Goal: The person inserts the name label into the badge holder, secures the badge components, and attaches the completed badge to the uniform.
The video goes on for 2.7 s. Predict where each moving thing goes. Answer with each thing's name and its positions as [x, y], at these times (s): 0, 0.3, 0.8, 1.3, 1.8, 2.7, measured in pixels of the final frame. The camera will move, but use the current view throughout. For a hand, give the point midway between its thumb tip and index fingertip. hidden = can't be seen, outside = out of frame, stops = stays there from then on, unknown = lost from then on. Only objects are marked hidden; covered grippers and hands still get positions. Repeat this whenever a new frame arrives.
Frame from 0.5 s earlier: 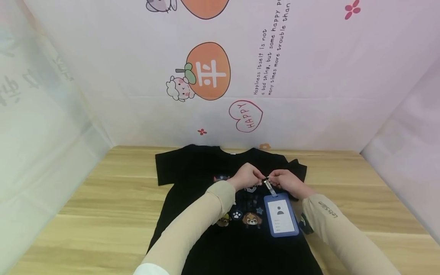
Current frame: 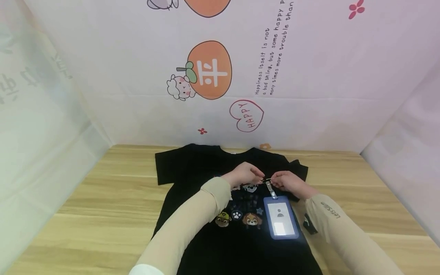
left hand: [267, 179] [264, 175] [235, 165] [197, 167] [186, 184] [188, 177]
right hand: [275, 182] [277, 182] [281, 179] [287, 176] [287, 185] [301, 181]

